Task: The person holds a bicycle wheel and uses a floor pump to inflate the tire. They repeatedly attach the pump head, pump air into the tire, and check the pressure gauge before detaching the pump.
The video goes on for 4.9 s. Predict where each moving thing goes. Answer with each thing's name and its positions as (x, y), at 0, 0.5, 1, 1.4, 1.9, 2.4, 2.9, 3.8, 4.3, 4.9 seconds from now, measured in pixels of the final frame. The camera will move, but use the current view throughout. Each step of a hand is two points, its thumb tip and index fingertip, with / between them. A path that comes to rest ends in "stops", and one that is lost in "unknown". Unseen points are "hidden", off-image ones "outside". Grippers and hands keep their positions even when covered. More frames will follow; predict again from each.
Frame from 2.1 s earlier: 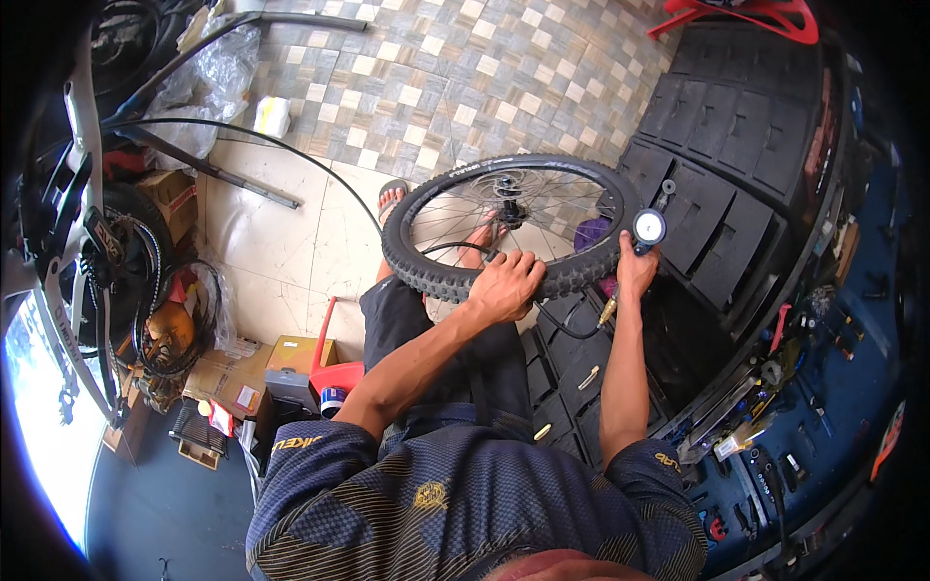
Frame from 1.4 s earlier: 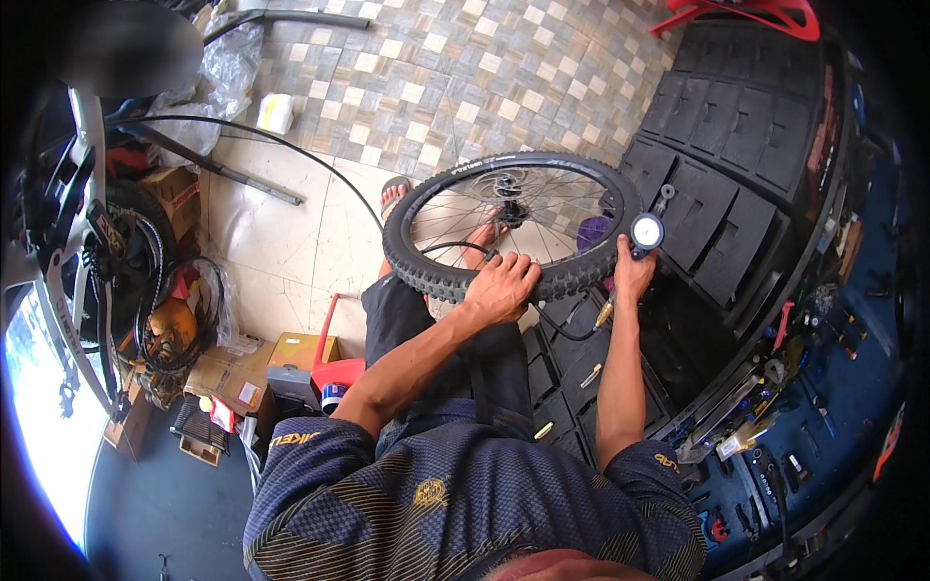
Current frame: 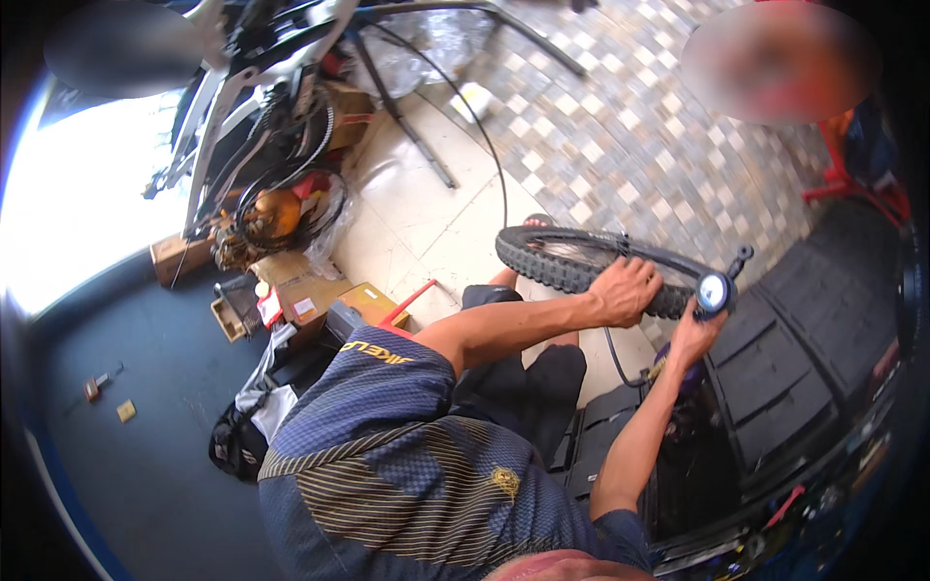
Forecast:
bicycle wheel with knobby black tire: (613, 267) (598, 272) (639, 241) (635, 182) (637, 178) (627, 162) (582, 157) (652, 171) (665, 177) (674, 181)
blue tire inflator with pressure gauge and hose: (712, 293) (713, 303) (702, 337) (649, 348) (661, 312) (631, 254) (614, 253) (591, 204) (603, 208) (617, 215)
left hand: (635, 311)/(648, 283) (635, 316)/(648, 291) (639, 260)/(643, 224) (609, 149)/(587, 120) (613, 130)/(586, 105) (598, 109)/(578, 96) (517, 87)/(511, 93) (630, 135)/(597, 112) (652, 146)/(619, 123) (664, 154)/(628, 131)
right hand: (696, 294)/(715, 302) (695, 302)/(715, 310) (684, 325)/(703, 321) (644, 369)/(666, 358) (659, 344)/(674, 330) (639, 290)/(655, 265) (630, 283)/(637, 261) (604, 235)/(611, 224) (618, 242)/(627, 226) (630, 249)/(641, 235)

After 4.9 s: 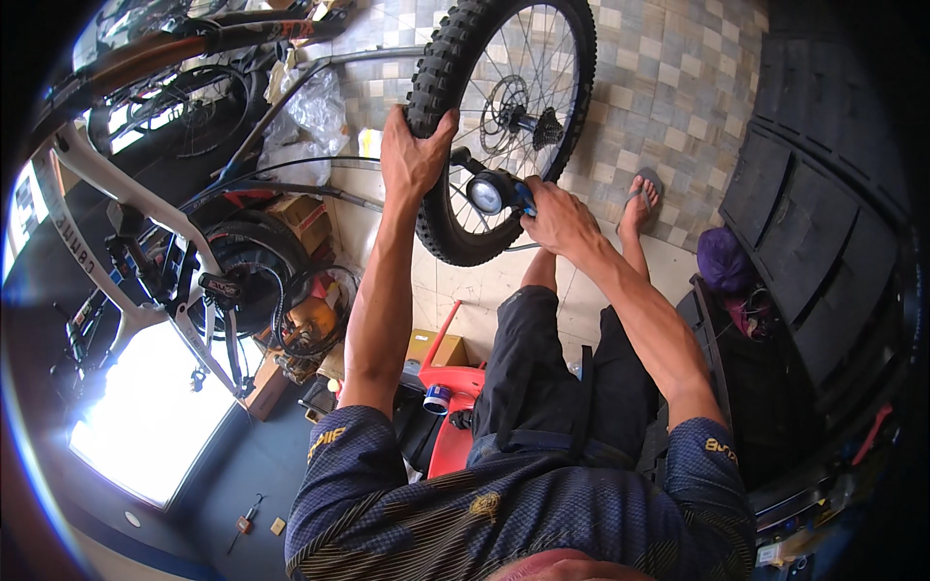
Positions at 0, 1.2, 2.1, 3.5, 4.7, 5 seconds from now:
bicycle wheel with knobby black tire: (503, 121) (522, 119) (527, 114) (592, 182) (583, 188) (581, 189)
blue tire inflator with pressure gauge and hose: (490, 193) (507, 188) (512, 185) (715, 293) hidden hidden
left hand: (455, 114)/(415, 121) (476, 116)/(429, 112) (482, 114)/(434, 110) (667, 292)/(648, 232) (669, 274)/(652, 219) (676, 271)/(652, 212)
right hand: (527, 217)/(534, 189) (545, 212)/(553, 184) (552, 208)/(558, 183) (700, 303)/(717, 292) (674, 292)/(684, 263) (672, 296)/(682, 267)

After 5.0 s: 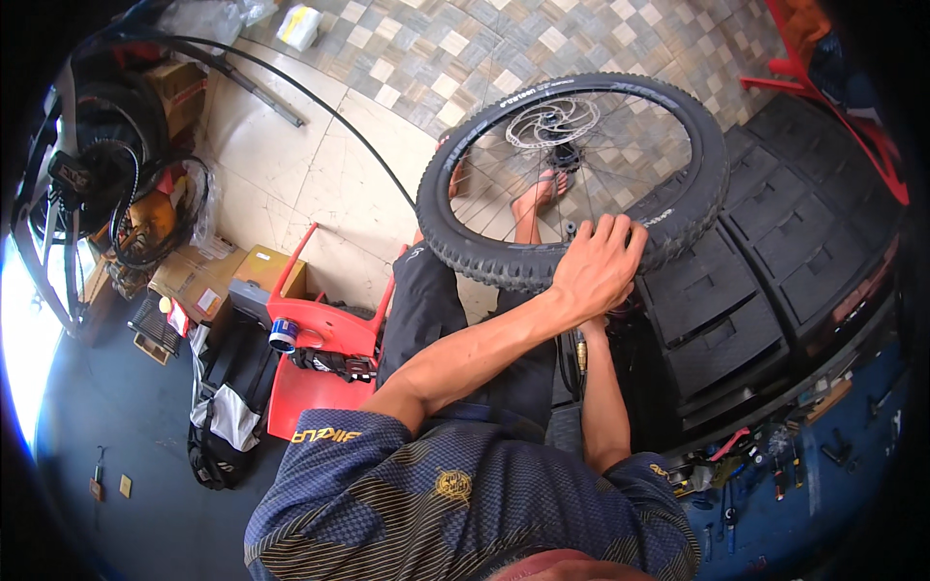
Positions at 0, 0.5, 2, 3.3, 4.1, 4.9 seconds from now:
bicycle wheel with knobby black tire: (570, 174) (570, 141) (450, 114) (450, 113) (451, 114) (469, 113)
left hand: (625, 282)/(634, 231) (635, 191)/(619, 132) (314, 137)/(329, 140) (329, 153)/(343, 154) (333, 162)/(345, 160) (326, 149)/(347, 150)
right hand: (564, 282)/(581, 260) (563, 289)/(578, 268) (555, 279)/(574, 256) (552, 281)/(569, 257) (551, 278)/(565, 253) (552, 268)/(567, 237)

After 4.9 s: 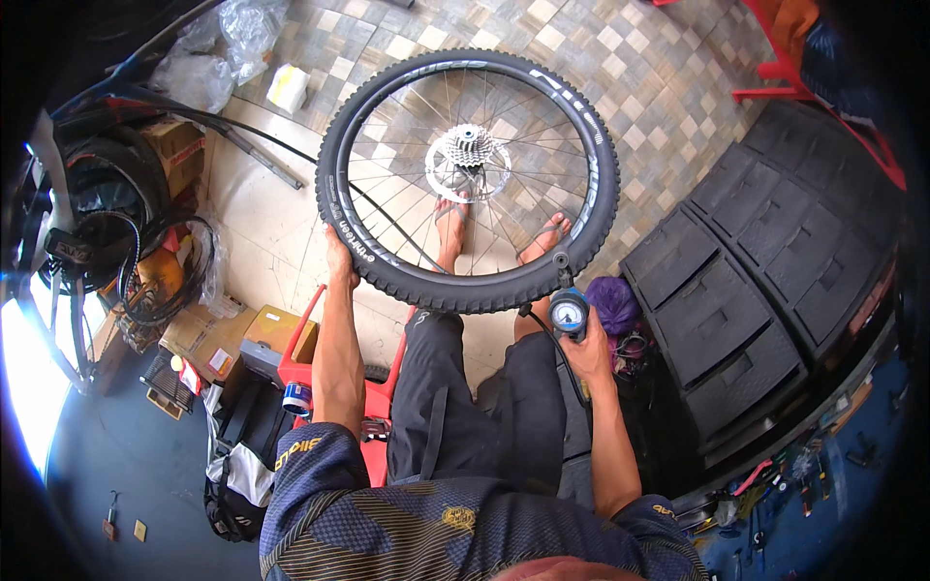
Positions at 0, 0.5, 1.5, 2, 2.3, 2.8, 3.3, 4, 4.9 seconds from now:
bicycle wheel with knobby black tire: (466, 176) (463, 171) (518, 121) (647, 136) (640, 140) (584, 109) (566, 114) (572, 121) (585, 128)
blue tire inflator with pressure gauge and hose: (568, 314) (564, 319) (621, 317) (647, 323) (646, 316) (556, 198) (512, 166) (518, 171) (526, 182)
left hand: (325, 225)/(347, 223) (324, 219)/(346, 219) (461, 159)/(412, 141) (615, 156)/(590, 102) (615, 145)/(589, 88) (538, 63)/(470, 54) (490, 66)/(443, 71) (504, 72)/(456, 79) (531, 93)/(478, 91)
right hand: (565, 335)/(577, 301) (563, 338)/(576, 302) (610, 335)/(623, 315) (610, 339)/(617, 327) (614, 329)/(621, 317) (566, 241)/(579, 218) (541, 213)/(548, 192) (546, 217)/(556, 193) (551, 225)/(563, 199)

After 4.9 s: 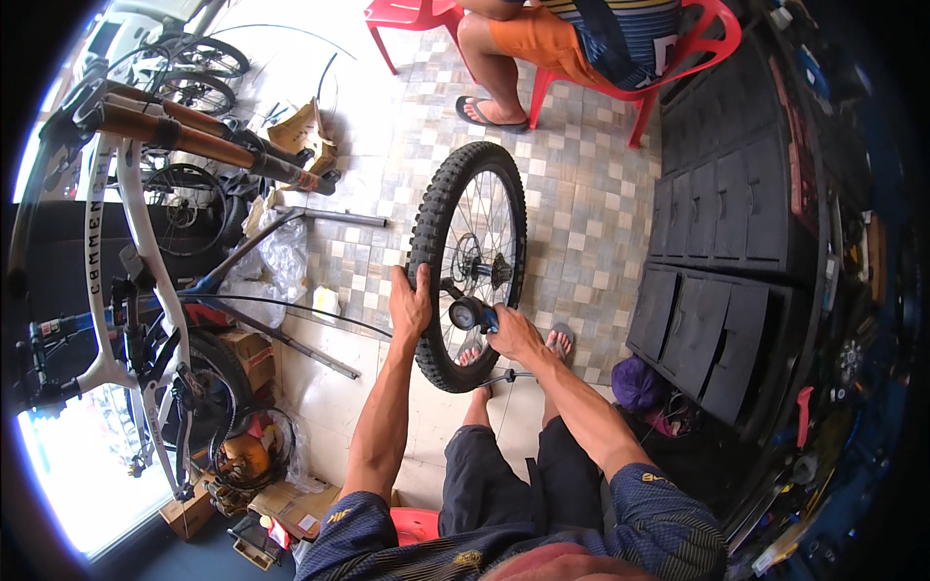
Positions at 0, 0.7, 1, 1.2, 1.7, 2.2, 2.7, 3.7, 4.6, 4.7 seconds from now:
bicycle wheel with knobby black tire: (468, 266) (495, 264) (490, 265) (490, 267) (491, 269) (493, 270) (497, 268) (469, 268) (544, 326) (544, 326)
blue tire inflator with pressure gauge and hose: (466, 314) (513, 314) (510, 312) (512, 312) (514, 315) (515, 314) (518, 316) (638, 335) (651, 371) (652, 372)
left hand: (424, 265)/(409, 275) (477, 277)/(480, 273) (472, 276)/(474, 275) (474, 279)/(478, 278) (476, 280)/(477, 280) (479, 279)/(481, 278) (482, 280)/(480, 275) (437, 304)/(409, 296) (560, 400)/(567, 384) (562, 400)/(567, 385)
right hand: (493, 332)/(497, 314) (531, 328)/(529, 305) (528, 324)/(529, 305) (528, 324)/(531, 307) (530, 327)/(531, 311) (532, 326)/(533, 311) (536, 326)/(537, 314) (613, 346)/(615, 348) (619, 370)/(632, 379) (618, 371)/(632, 380)

